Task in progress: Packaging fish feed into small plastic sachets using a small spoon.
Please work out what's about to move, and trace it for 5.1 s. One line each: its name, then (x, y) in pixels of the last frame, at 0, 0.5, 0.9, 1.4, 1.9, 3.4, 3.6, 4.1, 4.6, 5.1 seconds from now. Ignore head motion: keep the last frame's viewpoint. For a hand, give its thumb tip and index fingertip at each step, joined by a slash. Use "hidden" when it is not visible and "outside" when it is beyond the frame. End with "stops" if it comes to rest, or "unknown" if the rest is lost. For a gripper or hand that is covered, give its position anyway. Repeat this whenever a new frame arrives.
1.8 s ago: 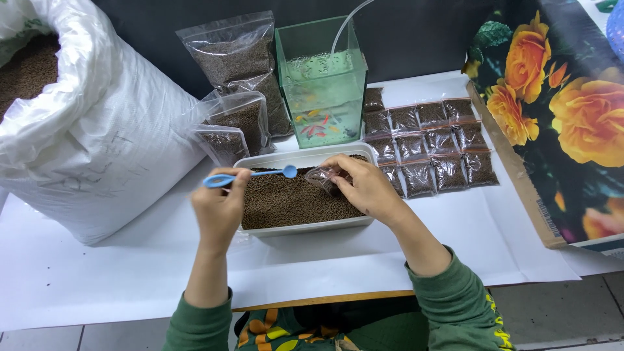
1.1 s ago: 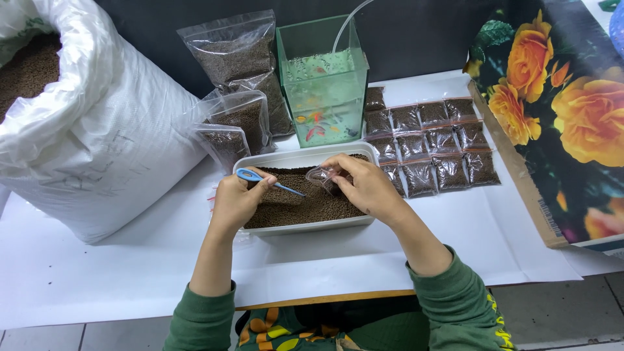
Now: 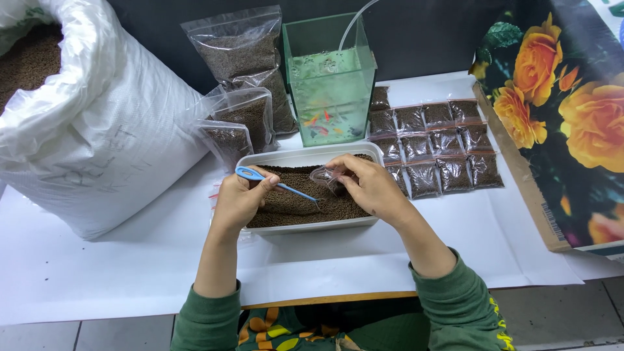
small blue plastic spoon: (279, 185) (273, 182) (261, 166) (251, 169) (283, 182) (282, 183) (277, 180) (264, 165) (252, 169) (283, 184)
left hand: (277, 178)/(275, 180) (258, 171)/(258, 174) (248, 158)/(249, 164) (246, 165)/(244, 171) (281, 178)/(283, 180) (269, 171)/(270, 175) (262, 169)/(263, 173) (250, 157)/(251, 160) (248, 166)/(250, 170) (283, 179)/(284, 181)

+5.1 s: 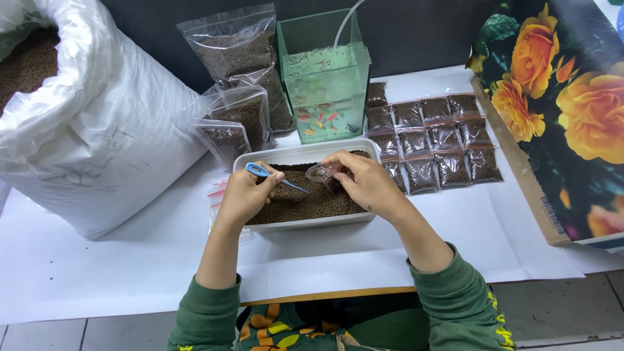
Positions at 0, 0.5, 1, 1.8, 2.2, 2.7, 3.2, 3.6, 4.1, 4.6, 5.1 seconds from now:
small blue plastic spoon: (280, 180) (281, 181) (277, 174) (269, 170) (249, 171) (270, 171) (266, 164) (280, 179) (284, 181) (276, 172) (268, 160)
left hand: (279, 176)/(281, 178) (281, 173)/(282, 177) (261, 160)/(263, 165) (256, 167)/(259, 169) (232, 171)/(237, 174) (265, 163)/(267, 170) (262, 160)/(262, 164) (280, 174)/(280, 180) (278, 170)/(278, 176) (258, 160)/(260, 166) (250, 159)/(252, 162)
right hand: (337, 176)/(324, 163) (337, 177)/(324, 164) (336, 177)/(323, 164) (336, 175)/(323, 158) (335, 172)/(322, 155) (340, 161)/(330, 155) (337, 167)/(328, 164) stops

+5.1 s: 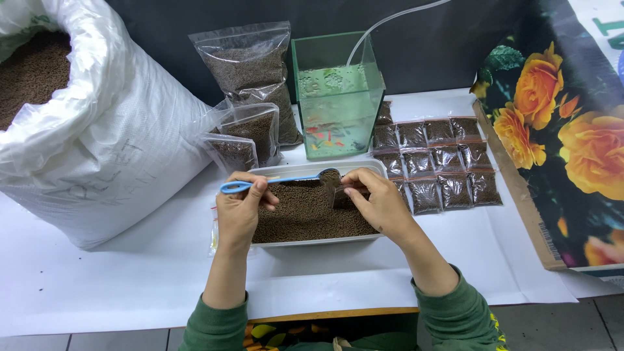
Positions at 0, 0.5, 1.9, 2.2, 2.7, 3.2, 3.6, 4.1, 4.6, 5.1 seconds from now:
small blue plastic spoon: (280, 180) (263, 179) (291, 197) (281, 181) (285, 182) (275, 184) (288, 196) (297, 206) (297, 197) (285, 179)
left hand: (263, 179)/(264, 182) (247, 176)/(250, 180) (276, 186)/(275, 189) (261, 177)/(261, 181) (271, 184)/(269, 185) (264, 175)/(265, 184) (289, 193)/(287, 196) (297, 202)/(296, 205) (282, 184)/(281, 189) (268, 178)/(268, 181)
right hand: (350, 189)/(344, 183) (349, 190)/(345, 184) (349, 192)/(343, 182) (349, 192)/(343, 175) (349, 193)/(344, 164) (348, 193)/(343, 168) stops

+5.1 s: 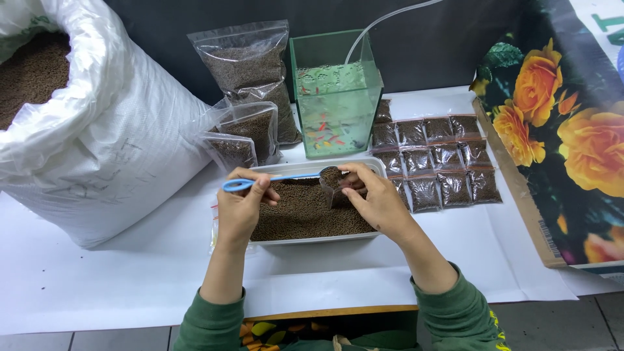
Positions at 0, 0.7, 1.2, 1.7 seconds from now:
small blue plastic spoon: (283, 177) (275, 193) stops
left hand: (267, 177)/(266, 179) (275, 186)/(269, 191) (275, 177)/(249, 158) (268, 174)/(254, 159)
right hand: (347, 192)/(340, 168) (345, 194)/(337, 189) (344, 194)/(341, 191) (340, 193)/(344, 195)

